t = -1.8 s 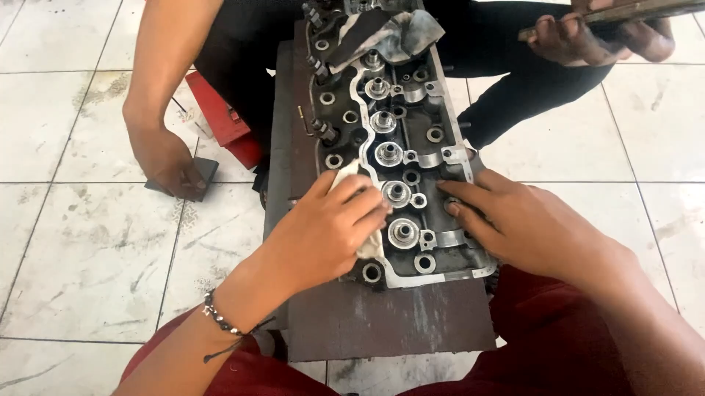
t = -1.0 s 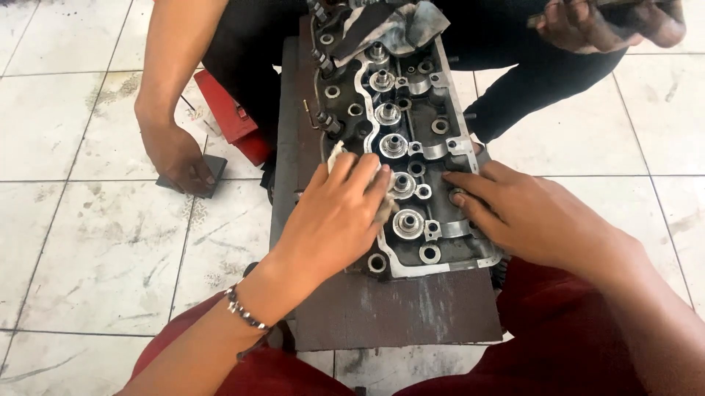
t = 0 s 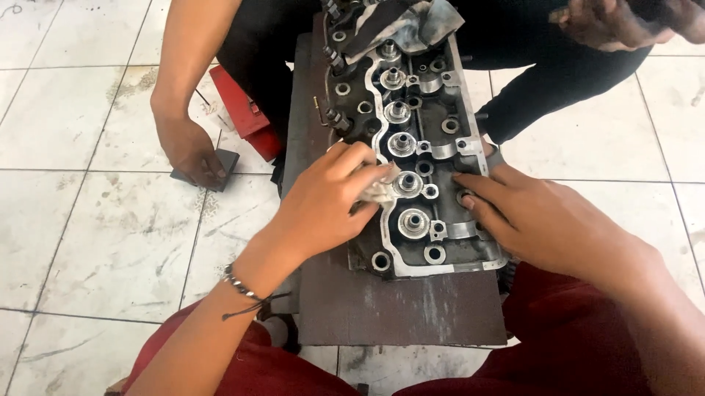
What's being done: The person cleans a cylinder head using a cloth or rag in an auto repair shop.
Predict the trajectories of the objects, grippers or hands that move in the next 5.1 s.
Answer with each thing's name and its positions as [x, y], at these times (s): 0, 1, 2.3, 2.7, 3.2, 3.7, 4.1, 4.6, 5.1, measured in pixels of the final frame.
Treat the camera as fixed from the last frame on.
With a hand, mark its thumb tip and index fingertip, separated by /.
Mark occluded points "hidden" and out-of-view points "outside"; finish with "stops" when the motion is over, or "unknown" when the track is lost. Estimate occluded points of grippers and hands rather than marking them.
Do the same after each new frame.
off-white cleaning rag: [380, 188] [375, 190] [363, 178] [358, 153] [374, 166] [370, 167] [371, 168] [366, 155] [362, 131]
left hand: [375, 202]/[387, 173] [376, 211]/[390, 172] [362, 189]/[364, 164] [350, 161]/[352, 131] [369, 186]/[373, 157] [375, 203]/[379, 154] [375, 198]/[372, 143] [377, 185]/[373, 114] [384, 170]/[388, 101]

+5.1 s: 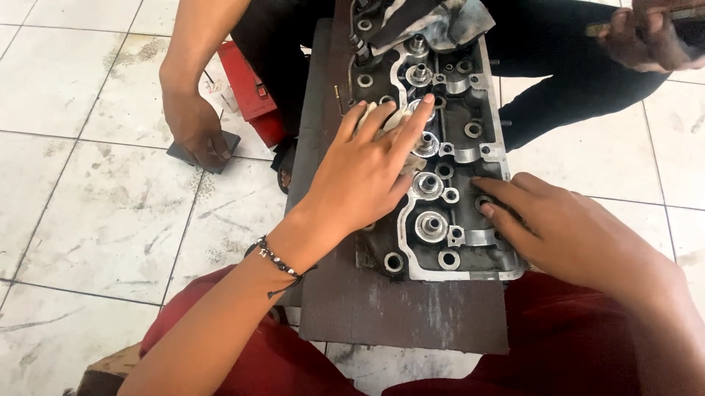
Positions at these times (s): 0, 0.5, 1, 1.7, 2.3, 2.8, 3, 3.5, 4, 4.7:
off-white cleaning rag: [391, 123] [387, 106] [399, 112] [400, 138] [397, 165] [386, 168] [383, 173] [381, 175] [386, 180] [390, 194]
left hand: [408, 167]/[425, 94] [408, 150]/[423, 75] [405, 151]/[428, 82] [395, 171]/[427, 107] [392, 202]/[431, 155] [386, 218]/[429, 174] [382, 229]/[424, 185] [374, 231]/[424, 191] [390, 237]/[434, 201] [386, 248]/[438, 212]

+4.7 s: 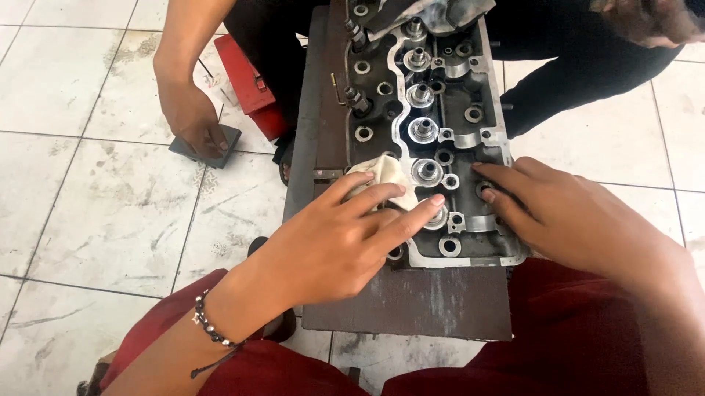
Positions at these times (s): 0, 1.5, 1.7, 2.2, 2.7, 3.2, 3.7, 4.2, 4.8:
off-white cleaning rag: [388, 179] [400, 225] [401, 227] [405, 229] [409, 233] [411, 231] [412, 228] [414, 230] [437, 284]
left hand: [385, 234]/[437, 195] [403, 292]/[459, 248] [403, 292]/[462, 251] [409, 296]/[466, 253] [415, 290]/[473, 254] [427, 286]/[484, 251] [445, 286]/[502, 254] [450, 286]/[508, 251] [432, 278]/[476, 252]

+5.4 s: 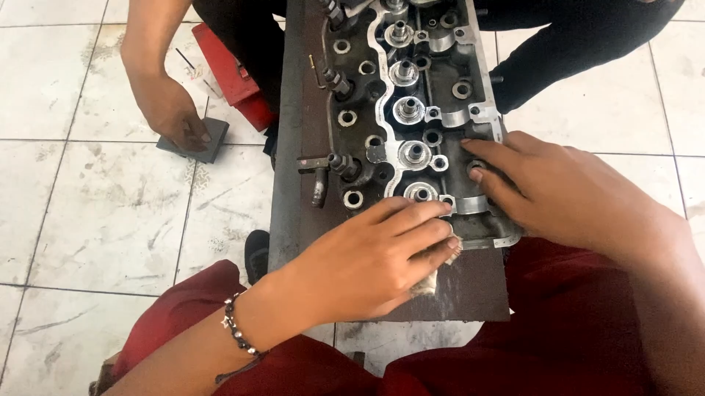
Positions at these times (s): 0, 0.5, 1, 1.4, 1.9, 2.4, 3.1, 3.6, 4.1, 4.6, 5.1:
off-white cleaning rag: [432, 271] [449, 268] [490, 269] [510, 268] [488, 327] [418, 277] [428, 176] [417, 194] [399, 221] [393, 266] [391, 260]
crumpled grayish-white rag: hidden hidden [545, 164] [551, 158] [571, 164] [540, 190] hidden hidden [568, 295] [525, 225] [534, 275]
left hand: [428, 282]/[454, 244] [436, 267]/[452, 252] [493, 272]/[514, 238] [511, 271]/[524, 249] [498, 304]/[499, 278] [444, 251]/[449, 237] [491, 107]/[508, 74] unknown
right hand: [480, 174]/[473, 142] [481, 176]/[475, 144] [504, 158]/[500, 123] [513, 156]/[508, 124] [521, 156]/[516, 120] [495, 190]/[483, 156] [520, 166]/[504, 146] [518, 266]/[516, 244] [590, 291]/[574, 220] [536, 238]/[572, 167] [527, 277]/[522, 247]

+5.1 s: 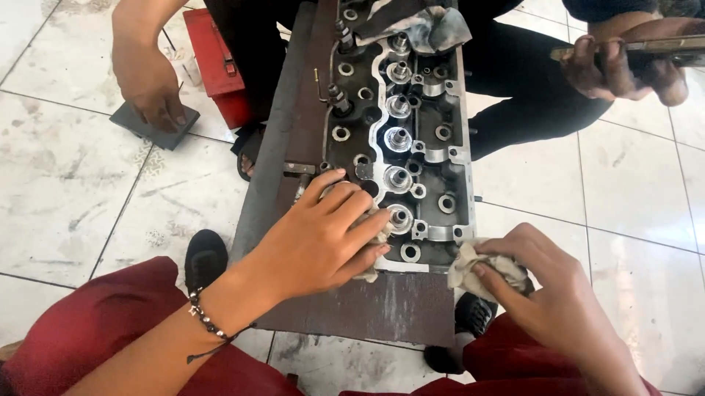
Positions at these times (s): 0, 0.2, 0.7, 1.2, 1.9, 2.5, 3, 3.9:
off-white cleaning rag: [372, 236] [372, 234] [373, 225] [368, 216] stops
crumpled grayish-white rag: [485, 271] [492, 266] [469, 265] [464, 270] [464, 260] [471, 264] [495, 285] [482, 281]
right hand: [479, 271]/[478, 246] [483, 269]/[489, 249] [464, 296]/[457, 264] [471, 297]/[463, 266] [459, 288]/[474, 234] [469, 290]/[471, 230] [493, 283]/[494, 259] [483, 297]/[481, 278]

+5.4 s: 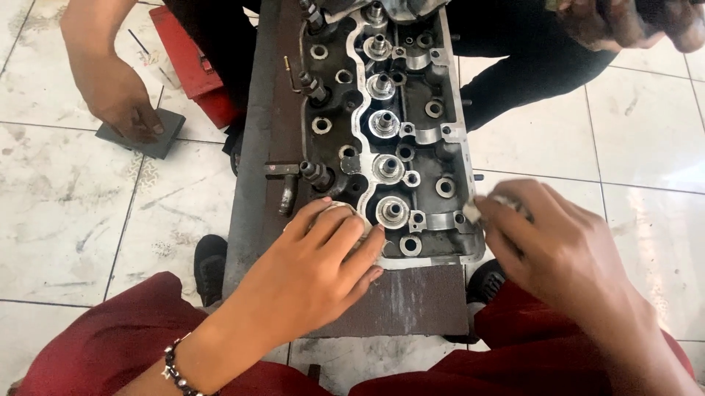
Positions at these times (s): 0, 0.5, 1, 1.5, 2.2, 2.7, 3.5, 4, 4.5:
off-white cleaning rag: [347, 220] [350, 220] [351, 220] [357, 222] [360, 225] [360, 226] [359, 227] [358, 226] [352, 225]
crumpled grayish-white rag: [485, 209] [488, 221] [473, 191] [469, 204] [467, 166] [465, 176] [462, 163] [473, 154] [481, 157]
right hand: [492, 227]/[486, 209] [499, 255]/[484, 214] [493, 229]/[477, 183] [498, 231]/[478, 193] [506, 194]/[476, 161] [498, 191]/[477, 166] [475, 175]/[478, 169] [475, 161]/[478, 151] [484, 157]/[484, 150]

